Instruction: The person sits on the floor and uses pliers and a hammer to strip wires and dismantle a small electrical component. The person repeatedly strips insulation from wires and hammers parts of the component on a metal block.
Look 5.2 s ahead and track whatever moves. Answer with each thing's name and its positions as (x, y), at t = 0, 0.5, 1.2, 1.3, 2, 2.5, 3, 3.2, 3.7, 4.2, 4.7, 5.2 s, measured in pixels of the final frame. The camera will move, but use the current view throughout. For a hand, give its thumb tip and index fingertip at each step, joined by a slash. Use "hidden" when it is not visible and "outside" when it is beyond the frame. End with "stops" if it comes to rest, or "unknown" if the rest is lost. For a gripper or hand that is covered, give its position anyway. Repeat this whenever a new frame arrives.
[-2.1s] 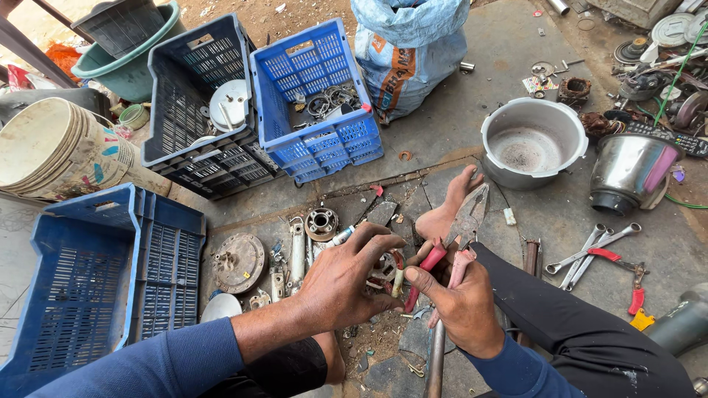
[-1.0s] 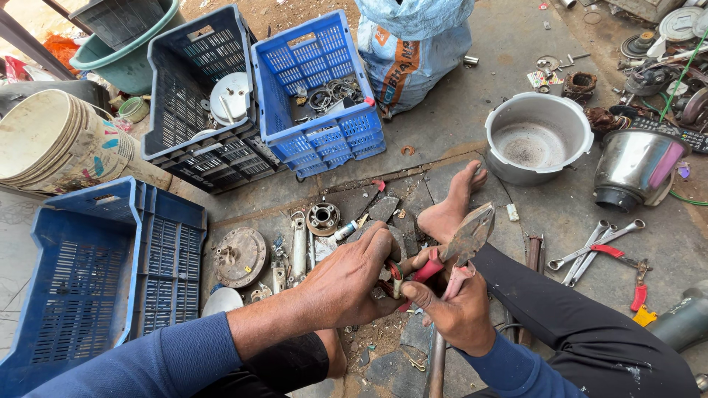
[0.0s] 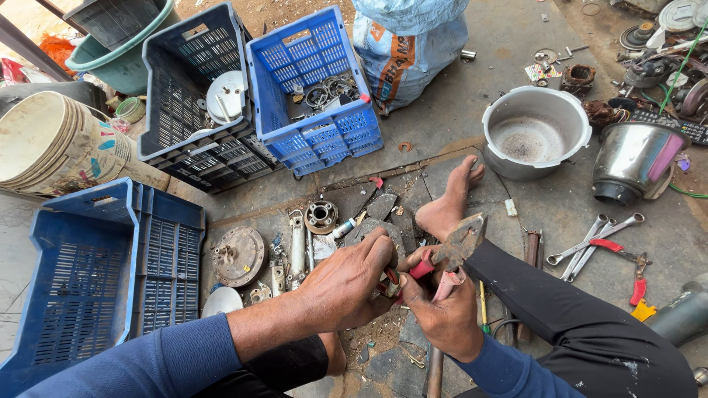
red-handled pliers: (448, 260) (442, 238) (428, 245) (426, 245) (419, 269) (417, 265) (414, 270) (420, 268) (418, 272) (416, 269) (403, 276) (409, 280)
small motor part with white plastic: (386, 276) (365, 261) (371, 255) (373, 255) (364, 252) (359, 251) (357, 251) (359, 249) (364, 254) (366, 253) (365, 244) (383, 262)
copper wire coil with cream sleeve: (392, 283) (377, 260) (379, 254) (383, 252) (362, 242) (358, 244) (357, 244) (358, 241) (369, 249) (368, 248) (377, 252) (386, 256)
left hand: (395, 302)/(386, 262) (390, 296)/(374, 231) (392, 281)/(395, 229) (385, 266)/(396, 236) (369, 254)/(375, 229) (359, 257)/(363, 235) (364, 256)/(365, 232) (376, 255)/(368, 227) (390, 288)/(379, 232) (387, 286)/(378, 227) (366, 253)/(376, 226) (389, 295)/(420, 254)
right hand: (403, 281)/(410, 268) (421, 263)/(418, 251) (410, 266)/(408, 260) (409, 267)/(406, 261) (418, 286)/(415, 259) (428, 280)/(419, 250) (425, 285)/(414, 256) (428, 284)/(417, 253) (424, 286)/(414, 259) (422, 286)/(418, 263) (391, 294)/(398, 283) (385, 301)/(386, 285)

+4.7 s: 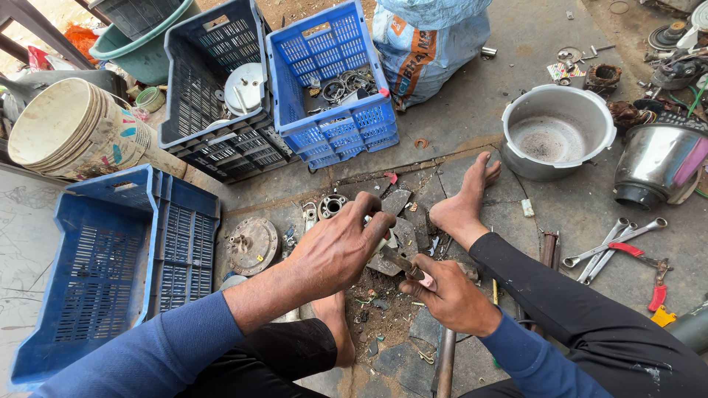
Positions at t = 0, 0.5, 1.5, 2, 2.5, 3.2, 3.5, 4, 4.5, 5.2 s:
red-handled pliers: (412, 270) (418, 274) (414, 272) (411, 276) (414, 278) (402, 300) (394, 323) (412, 283) (416, 276) (416, 284)
small motor part with white plastic: (376, 235) (395, 254) (377, 244) (371, 244) (370, 248) (388, 259) (385, 253) (381, 247) (376, 247) (383, 257)
left hand: (376, 245)/(388, 218) (400, 286)/(433, 248) (370, 264)/(392, 229) (357, 251)/(363, 225) (358, 255)/(358, 229) (417, 290)/(409, 244) (423, 281)/(406, 243) (381, 268)/(398, 229) (379, 264)/(394, 221) (389, 288)/(396, 244)
right hand: (400, 286)/(407, 277) (393, 294)/(394, 278) (404, 293)/(398, 282) (410, 294)/(408, 272) (415, 290)/(413, 268) (376, 337)/(379, 316) (379, 354)/(377, 351) (399, 302)/(395, 289) (406, 295)/(408, 280) (402, 301)/(399, 287)

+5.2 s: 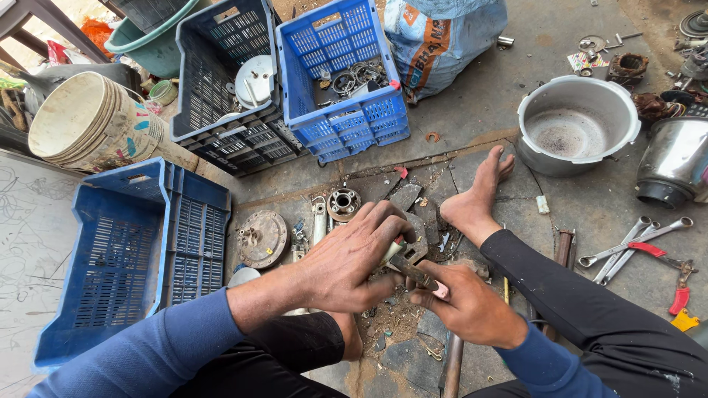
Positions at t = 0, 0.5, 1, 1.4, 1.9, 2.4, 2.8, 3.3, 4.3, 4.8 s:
red-handled pliers: (424, 279) (419, 296) (410, 311) (421, 284) (442, 256) (445, 241) (448, 239) (465, 238) stops
small motor part with white plastic: (391, 252) (394, 261) (394, 277) (384, 245) (379, 238) (400, 261) (398, 256) (403, 254) (403, 246) (400, 259)
copper wire coil with cream sleeve: (394, 248) (395, 254) (396, 271) (391, 243) (386, 237) (408, 243) (408, 236) (426, 223) (421, 233) (418, 237)
left hand: (396, 283)/(403, 239) (427, 290)/(418, 256) (414, 288)/(424, 271) (389, 275)/(393, 220) (374, 256)/(380, 225) (388, 268)/(400, 249) (397, 276)/(397, 259) (404, 274)/(409, 256) (405, 258)/(402, 222) (402, 257)/(414, 233)
right hand: (409, 296)/(407, 282) (391, 317)/(388, 305) (385, 317)/(384, 318) (413, 303)/(407, 291) (433, 278)/(425, 263) (419, 260)/(418, 241) (425, 255)/(423, 240) (446, 239)/(445, 231) (428, 247)/(430, 233) (432, 250)/(433, 239)

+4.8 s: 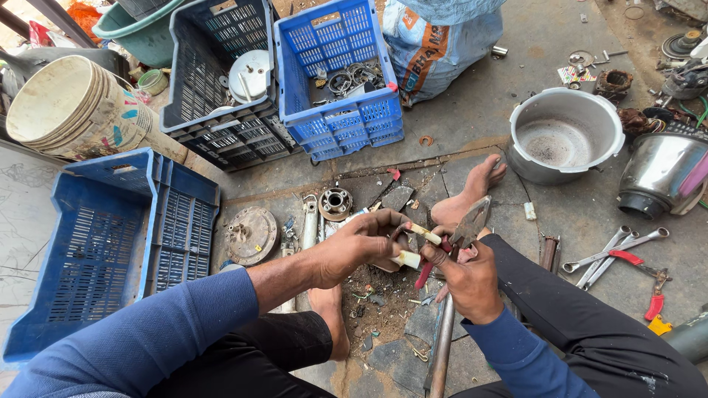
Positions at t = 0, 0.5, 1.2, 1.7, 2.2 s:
red-handled pliers: (458, 243) (457, 244) (475, 239) (456, 244) (445, 247)
small motor part with white plastic: (396, 256) (384, 253) (320, 250) hidden hidden
copper wire coil with cream sleeve: (415, 235) (414, 238) (444, 218) (412, 248) (407, 247)
left hand: (399, 255)/(411, 232) (385, 251)/(400, 226) (311, 246)/(316, 249) (401, 248)/(410, 223) (399, 235)/(404, 240)
right hand: (428, 249)/(429, 239) (428, 248)/(430, 233) (452, 234)/(449, 229) (430, 257)/(428, 241) (433, 254)/(424, 247)

